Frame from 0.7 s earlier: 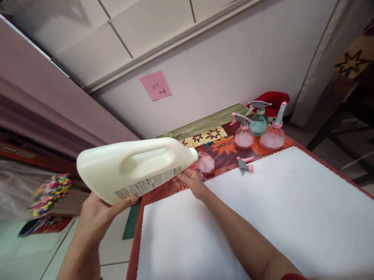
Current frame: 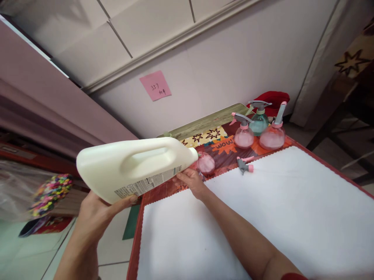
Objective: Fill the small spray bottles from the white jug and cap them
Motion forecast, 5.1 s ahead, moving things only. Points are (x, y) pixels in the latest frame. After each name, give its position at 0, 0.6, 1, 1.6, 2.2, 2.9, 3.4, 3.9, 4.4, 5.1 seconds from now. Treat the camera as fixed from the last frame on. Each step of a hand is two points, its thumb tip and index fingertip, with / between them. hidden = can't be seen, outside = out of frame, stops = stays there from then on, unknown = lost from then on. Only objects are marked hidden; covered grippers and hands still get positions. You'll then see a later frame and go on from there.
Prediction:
white detergent jug: (137, 168) (137, 167) (137, 167) (138, 167) (137, 167) (136, 169) (146, 176) (154, 194) (143, 198) (145, 168)
right hand: (177, 174)/(174, 174) (177, 173)/(174, 175) (177, 173)/(174, 174) (177, 174)/(174, 174) (177, 173)/(174, 174) (177, 172)/(176, 172) (169, 182)/(172, 166) (166, 211)/(171, 174) (199, 205)/(203, 184) (252, 215)/(254, 195)

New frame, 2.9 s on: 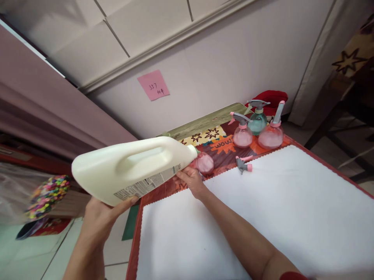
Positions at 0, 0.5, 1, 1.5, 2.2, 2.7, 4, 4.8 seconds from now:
white detergent jug: (134, 170) (145, 177) (154, 194) (142, 198) (144, 168) stops
left hand: (136, 195)/(126, 182) (152, 202)/(143, 187) (138, 231)/(123, 211) (139, 213)/(143, 207) (149, 183)/(134, 182) (173, 217)/(160, 207) (169, 207)/(166, 196) unknown
right hand: (176, 172)/(175, 173) (168, 183)/(170, 166) (165, 211)/(170, 175) (198, 205)/(202, 184) (251, 214)/(253, 194) (250, 209)/(257, 189) (241, 204)/(252, 184) (277, 184)/(293, 169)

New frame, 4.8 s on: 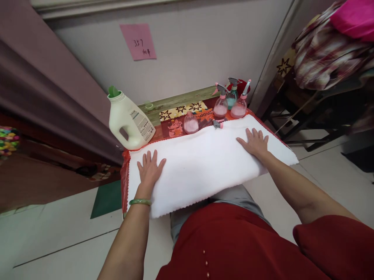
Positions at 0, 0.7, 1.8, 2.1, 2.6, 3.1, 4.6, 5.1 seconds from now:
round pink spray bottle: (191, 124) (191, 124) (191, 124) (191, 124) (183, 119) (190, 121) (202, 118) (200, 114)
grey and pink spray head: (217, 124) (217, 124) (217, 124) (215, 125) (224, 111) (259, 4) (212, 61) (217, 66)
right hand: (238, 138)/(247, 130) (239, 141)/(241, 135) (224, 125)/(224, 121) (218, 130)/(216, 126) (224, 116)/(223, 112) (257, 17)/(251, 27) (211, 71)/(208, 73) (214, 75)/(208, 80)

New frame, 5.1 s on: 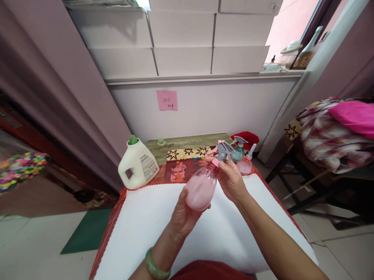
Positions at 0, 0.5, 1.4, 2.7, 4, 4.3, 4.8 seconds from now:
round pink spray bottle: (201, 190) (204, 191) (197, 189) (194, 196) (196, 187) (198, 189) (201, 197)
grey and pink spray head: (222, 152) (217, 149) (211, 148) (221, 155) (220, 152) (216, 157) (212, 172)
right hand: (218, 161)/(214, 157) (221, 153)/(213, 159) (214, 155)/(205, 160) (206, 170)/(210, 169) (216, 155)/(209, 161) (213, 164)/(206, 171) (208, 176)/(200, 182)

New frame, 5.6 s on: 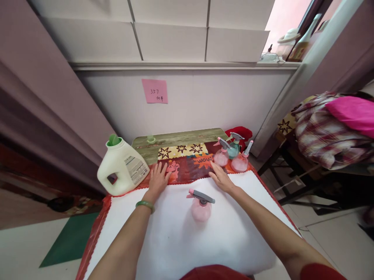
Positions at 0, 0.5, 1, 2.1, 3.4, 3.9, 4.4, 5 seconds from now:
round pink spray bottle: (201, 210) (201, 210) (201, 210) (201, 210) (201, 210) (201, 210) (210, 193) (220, 176)
grey and pink spray head: (202, 197) (202, 197) (202, 197) (202, 197) (202, 197) (202, 197) (214, 176) (225, 157)
left hand: (170, 173)/(166, 164) (171, 173)/(165, 164) (170, 171)/(165, 163) (169, 170)/(167, 162) (171, 171)/(166, 161) (165, 168)/(161, 159) (167, 199)/(155, 190) (165, 200)/(154, 191)
right hand: (209, 173)/(209, 163) (196, 169)/(201, 159) (195, 167)/(200, 157) (242, 154)/(242, 153) unknown

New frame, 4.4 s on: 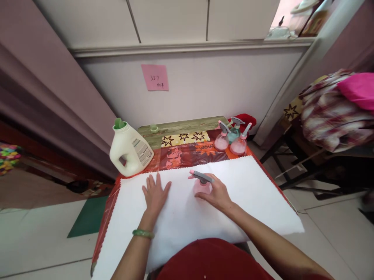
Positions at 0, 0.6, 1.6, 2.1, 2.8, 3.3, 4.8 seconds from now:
white detergent jug: (130, 149) (130, 149) (130, 149) (129, 153) (125, 173) (134, 178) (133, 181)
round pink spray bottle: (209, 177) (219, 160) (227, 154) stops
grey and pink spray head: (212, 161) (224, 141) (231, 139) stops
left hand: (169, 182)/(158, 174) (167, 182)/(157, 175) (167, 184)/(156, 176) (123, 163)/(106, 163) (118, 182)/(114, 187) (138, 190)/(124, 192) (139, 196)/(122, 195)

